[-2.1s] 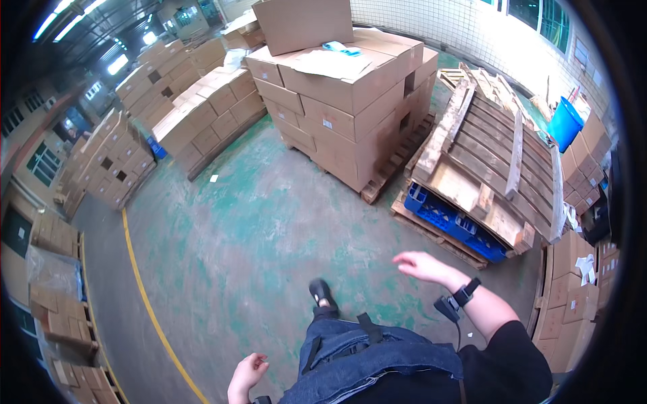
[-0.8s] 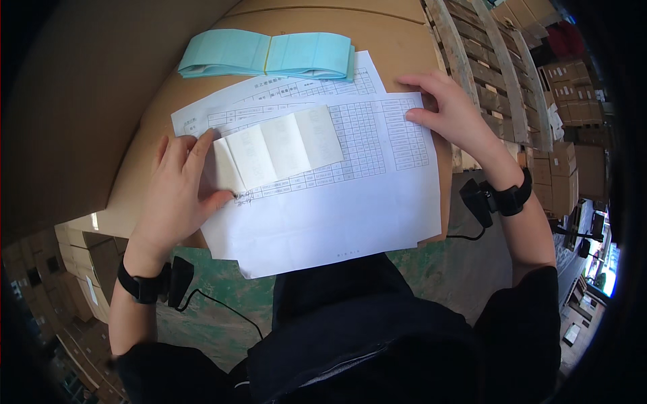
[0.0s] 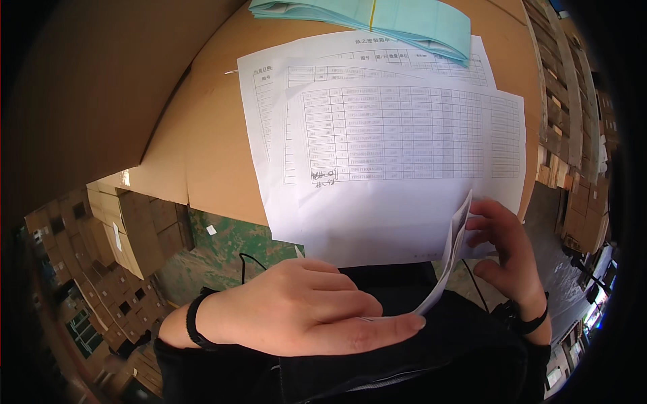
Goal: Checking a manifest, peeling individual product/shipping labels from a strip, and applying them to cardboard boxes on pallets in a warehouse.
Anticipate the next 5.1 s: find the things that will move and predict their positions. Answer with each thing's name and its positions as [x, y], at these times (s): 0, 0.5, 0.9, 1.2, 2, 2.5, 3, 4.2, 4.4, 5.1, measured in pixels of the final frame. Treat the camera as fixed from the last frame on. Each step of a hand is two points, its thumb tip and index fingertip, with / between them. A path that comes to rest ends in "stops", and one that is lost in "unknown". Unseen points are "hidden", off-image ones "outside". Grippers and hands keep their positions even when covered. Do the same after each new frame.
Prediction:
white carton-number label strip: [447, 268] [489, 199] [512, 215] [512, 211] [510, 211] [512, 209] [507, 210] [538, 291] [549, 293] [558, 290]
left hand: [369, 327]/[393, 318] [440, 298]/[449, 289] [342, 231]/[363, 210] [316, 214]/[334, 184] [315, 221]/[337, 191] [319, 222]/[341, 192] [320, 221]/[341, 194] [329, 216]/[350, 193] unknown
right hand: [469, 278]/[482, 199] [484, 312]/[477, 247] [501, 266]/[518, 255] [500, 259]/[515, 246] [499, 248]/[513, 244] [502, 250]/[513, 245] [500, 248]/[510, 241] [520, 339]/[538, 325] [538, 339]/[552, 327] [534, 350]/[548, 335]

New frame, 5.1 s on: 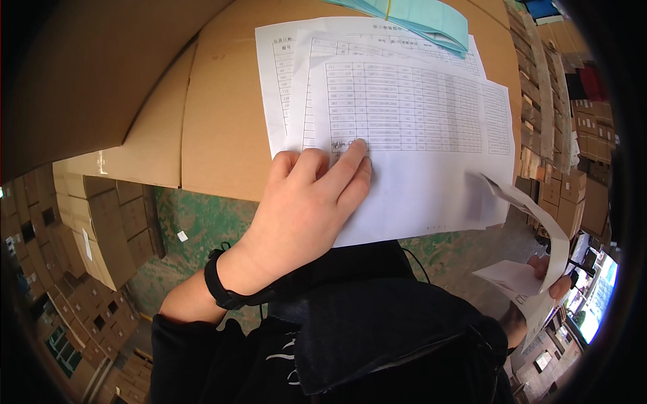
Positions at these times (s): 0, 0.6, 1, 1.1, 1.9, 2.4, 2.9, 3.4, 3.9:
white carton-number label strip: [554, 252] [544, 256] [534, 257] [529, 263] [322, 255] [371, 145] [337, 121] [323, 96] [254, 65]
left hand: [337, 192]/[360, 166] [338, 192]/[359, 165] [329, 200]/[354, 174] [335, 216]/[361, 187] [192, 217]/[179, 171] [206, 124]/[201, 71] [447, 151]/[429, 140] [482, 112]/[455, 119] [458, 80]/[435, 103]
right hand: [543, 310]/[552, 295] [533, 271]/[543, 248] [525, 285]/[535, 260] [525, 296]/[535, 271] [464, 293]/[471, 294] [475, 222]/[471, 216] [544, 185]/[540, 165] [490, 125]/[471, 128] [482, 111]/[457, 111]

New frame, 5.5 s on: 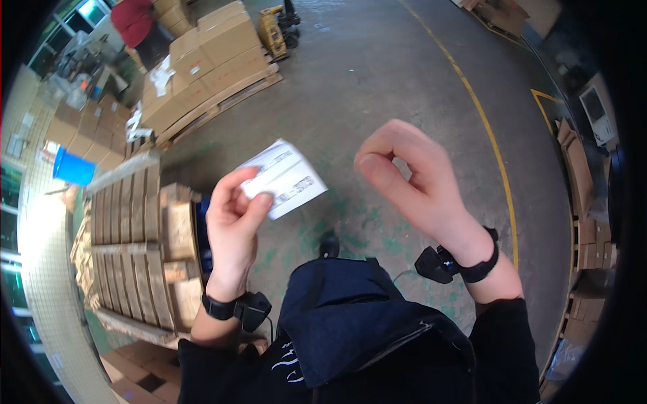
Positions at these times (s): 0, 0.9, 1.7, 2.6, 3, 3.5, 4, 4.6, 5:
short piece of label backing strip: [284, 179] outside outside outside outside outside outside outside outside
left hand: [266, 201]/[251, 173] outside outside outside outside outside outside outside outside
right hand: [362, 185]/[361, 173] outside outside outside outside outside outside outside outside

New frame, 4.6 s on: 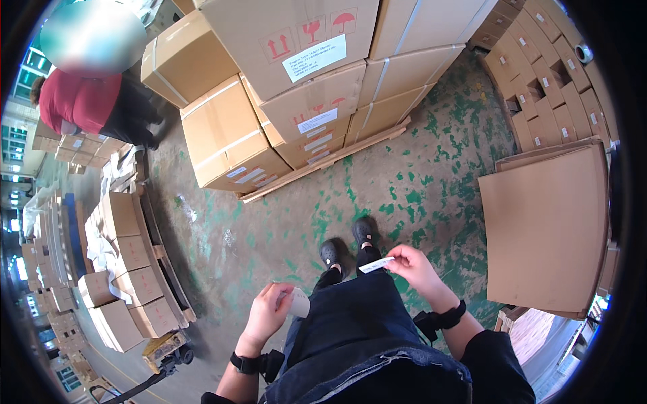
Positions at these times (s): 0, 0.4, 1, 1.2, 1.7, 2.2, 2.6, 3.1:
short piece of label backing strip: [298, 302] [316, 289] [315, 299] [313, 301] [284, 274] [263, 237] [213, 268] [126, 248]
white carton label 373: [376, 265] [381, 239] [324, 109] [319, 99] [320, 97] [309, 97] stops
left hand: [289, 297]/[289, 290] [308, 286]/[308, 279] [308, 297]/[307, 290] [304, 300]/[304, 294] [275, 286]/[272, 279] [267, 266]/[254, 256] [226, 284]/[202, 268] [132, 263]/[120, 249]
right hand: [389, 263]/[388, 260] [394, 240]/[392, 236] [333, 108]/[334, 106] [326, 98]/[328, 96] [323, 95]/[334, 95] [295, 125]/[291, 128] [226, 259]/[217, 253] [137, 247]/[134, 243]

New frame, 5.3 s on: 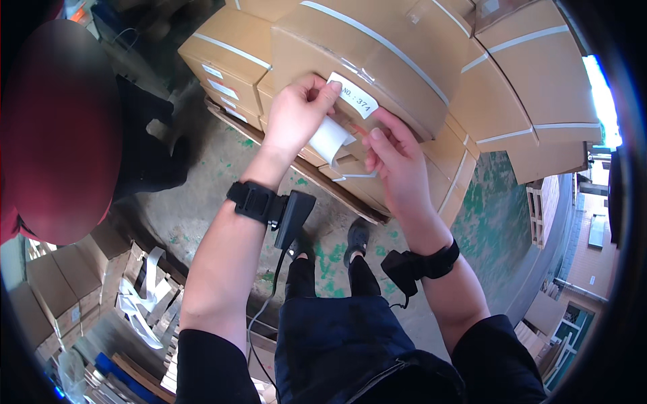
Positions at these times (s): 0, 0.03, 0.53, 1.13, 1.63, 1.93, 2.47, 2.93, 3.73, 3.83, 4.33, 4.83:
short piece of label backing strip: [329, 139] [330, 135] [364, 214] [524, 294] [541, 271] [572, 235] [569, 165] [570, 133] [549, 247] [545, 268] [520, 323] [487, 358]
white carton label 375: hidden hidden hidden hidden [581, 252] [594, 214] [589, 136] [588, 110] [589, 114] [589, 114] hidden hidden
left hand: [339, 89]/[331, 97] [341, 84]/[332, 94] [348, 230]/[322, 195] [517, 300]/[523, 291] [540, 266]/[553, 242] [573, 232]/[576, 204] [568, 168]/[569, 137] [571, 135]/[570, 105] [550, 253]/[545, 253] [544, 274]/[540, 275] [508, 336]/[503, 338] [466, 374]/[463, 372]
right hand: [377, 134]/[374, 116] [378, 132]/[374, 114] [397, 197]/[388, 168] [526, 301]/[533, 292] [571, 249]/[572, 245] [576, 217]/[584, 206] [575, 125]/[572, 119] [572, 97]/[569, 89] [553, 171]/[552, 174] [559, 202]/[558, 206] unknown

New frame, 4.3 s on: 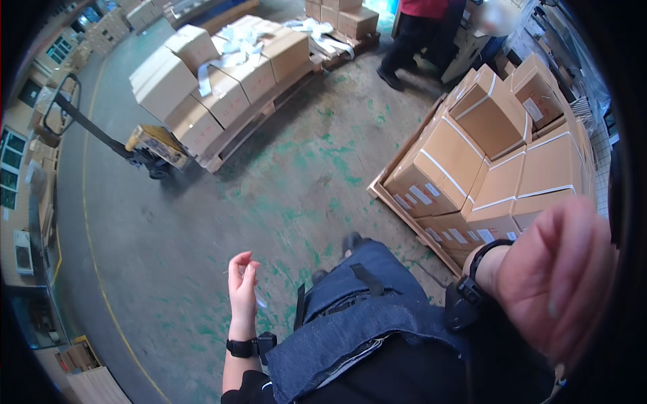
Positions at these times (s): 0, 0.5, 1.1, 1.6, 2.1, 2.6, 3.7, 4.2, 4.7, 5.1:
short piece of label backing strip: [261, 301] [231, 213] hidden hidden hidden hidden [309, 18] hidden hidden hidden
long white backing paper ribbon: [318, 35] [318, 35] [318, 35] [318, 35] [318, 35] [318, 35] [309, 27] [315, 15] [316, 6] [312, 12]
left hand: [252, 264]/[250, 255] [219, 177]/[227, 174] [256, 60]/[259, 61] [268, 35]/[270, 37] [276, 32]/[276, 32] [284, 50]/[279, 46] [311, 14]/[314, 19] [328, 5]/[328, 5] outside outside/[319, 1]

